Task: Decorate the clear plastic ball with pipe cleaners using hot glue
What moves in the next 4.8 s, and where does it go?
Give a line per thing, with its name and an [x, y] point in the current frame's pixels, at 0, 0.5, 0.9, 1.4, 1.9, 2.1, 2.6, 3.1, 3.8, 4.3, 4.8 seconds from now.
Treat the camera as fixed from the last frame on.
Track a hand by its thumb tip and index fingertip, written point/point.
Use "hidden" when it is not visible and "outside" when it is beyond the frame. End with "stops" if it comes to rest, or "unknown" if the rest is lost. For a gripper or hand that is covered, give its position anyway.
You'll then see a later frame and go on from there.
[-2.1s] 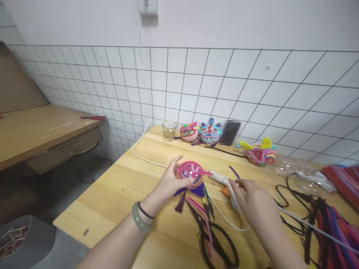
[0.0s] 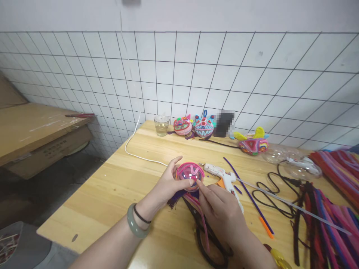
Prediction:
left hand: [195, 180]/[183, 156] [195, 178]/[181, 157] [192, 172]/[184, 158] stops
right hand: [202, 193]/[194, 183] [199, 191]/[192, 182] [200, 190]/[193, 181] [199, 190]/[193, 181] [199, 190]/[191, 179] stops

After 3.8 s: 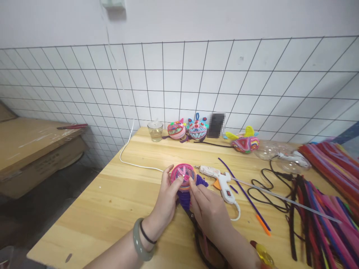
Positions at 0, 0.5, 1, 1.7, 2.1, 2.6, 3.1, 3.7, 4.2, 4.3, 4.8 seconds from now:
left hand: [184, 174]/[176, 166] [186, 176]/[176, 166] [185, 175]/[176, 166] [187, 179]/[176, 165] [180, 171]/[177, 165] [180, 171]/[176, 166] [179, 170]/[176, 166] [178, 169]/[177, 165] [178, 168]/[181, 169] stops
right hand: [195, 193]/[186, 181] [194, 193]/[186, 181] [195, 194]/[187, 182] [194, 195]/[186, 182] [196, 194]/[187, 181] [195, 194]/[186, 182] [195, 194]/[186, 181] [200, 192]/[188, 181] [195, 194]/[188, 184] [194, 194]/[188, 183] [196, 190]/[194, 179]

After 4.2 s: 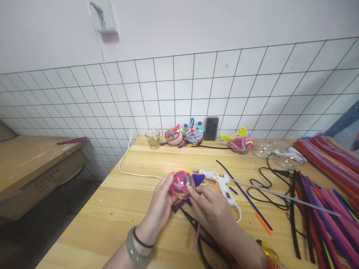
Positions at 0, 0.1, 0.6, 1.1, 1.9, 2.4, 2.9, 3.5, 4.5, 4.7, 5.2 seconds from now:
clear plastic ball decorated with pipe cleaners: [181, 184] [181, 184] [184, 183] [184, 186] [184, 188] [186, 188] [188, 187] [192, 184] [209, 172] [214, 170] [219, 166]
left hand: [175, 174]/[179, 175] [174, 174]/[179, 176] [175, 176]/[181, 176] [187, 183]/[183, 175] [190, 190]/[183, 179] [185, 184]/[186, 176] [172, 172]/[187, 175] [168, 172]/[179, 170] [179, 178]/[177, 180] [180, 179]/[177, 182] [175, 175]/[176, 183]
right hand: [194, 199]/[186, 189] [193, 198]/[187, 188] [195, 194]/[192, 183] [195, 196]/[190, 185] [194, 198]/[189, 190] [194, 197]/[188, 188] [194, 198]/[191, 186] [193, 199]/[193, 178] [208, 183]/[217, 164] [212, 179]/[223, 163] [223, 175]/[232, 160]

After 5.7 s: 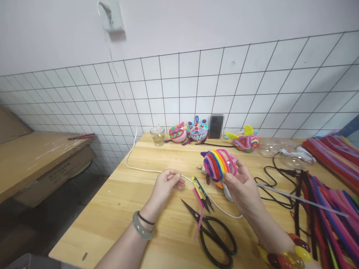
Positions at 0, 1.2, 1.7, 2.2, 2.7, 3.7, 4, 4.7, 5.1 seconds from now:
clear plastic ball decorated with pipe cleaners: [220, 164] [194, 187] [194, 187] [194, 187] [193, 188] [190, 190] [190, 190] stops
left hand: [184, 175]/[180, 178] [181, 175]/[176, 170] [179, 171]/[178, 173] [178, 170]/[174, 175] [175, 168]/[173, 173] [194, 195]/[189, 167] [194, 195]/[191, 168] [194, 198]/[190, 168] [195, 202]/[189, 168]
right hand: [224, 172]/[228, 158] [197, 198]/[194, 180] [197, 199]/[194, 180] [198, 198]/[195, 181] [198, 198]/[194, 181] [195, 201]/[190, 187] [195, 200]/[189, 187] [194, 200]/[189, 188] [194, 203]/[188, 191]

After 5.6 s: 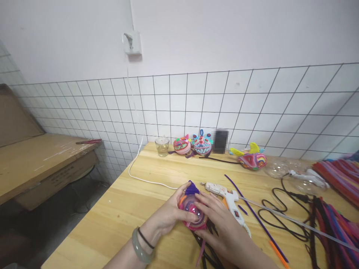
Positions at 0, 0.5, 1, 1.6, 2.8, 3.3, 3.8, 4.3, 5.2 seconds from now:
clear plastic ball decorated with pipe cleaners: [192, 211] [192, 211] [192, 212] [186, 198] [182, 189] [179, 189] stops
white hot glue gun: [228, 195] [228, 195] [228, 195] [228, 195] [230, 187] [225, 197] stops
left hand: [198, 222]/[193, 183] [199, 225]/[192, 182] [200, 225]/[193, 183] [190, 206]/[180, 172] [184, 199]/[169, 167] [187, 199]/[169, 164] stops
right hand: [200, 227]/[194, 205] [207, 215]/[197, 209] [207, 216]/[197, 208] [234, 188]/[232, 189] [229, 200]/[220, 203] [223, 212]/[237, 231] [221, 214]/[233, 231] [222, 213]/[235, 231] [220, 211]/[235, 233]

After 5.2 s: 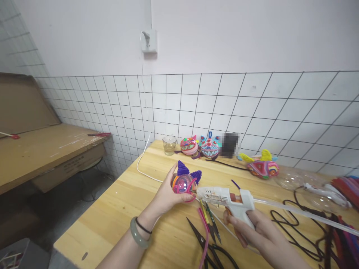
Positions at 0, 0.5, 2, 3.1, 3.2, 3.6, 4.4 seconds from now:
clear plastic ball decorated with pipe cleaners: [184, 186] [184, 186] [184, 186] [185, 186] [185, 186] [185, 185] [195, 202]
white hot glue gun: [232, 200] [232, 200] [233, 199] [235, 198] [238, 197] [242, 186] [232, 197]
left hand: [194, 197]/[177, 162] [194, 198]/[176, 162] [191, 194]/[175, 163] [187, 185]/[176, 164] [186, 184]/[176, 164] [184, 182]/[176, 164] [201, 211]/[184, 171]
right hand: [228, 215]/[243, 240] [229, 215]/[242, 239] [230, 216]/[245, 241] [231, 214]/[247, 243] [234, 210]/[240, 233] [239, 193]/[241, 205] [229, 202]/[225, 195]

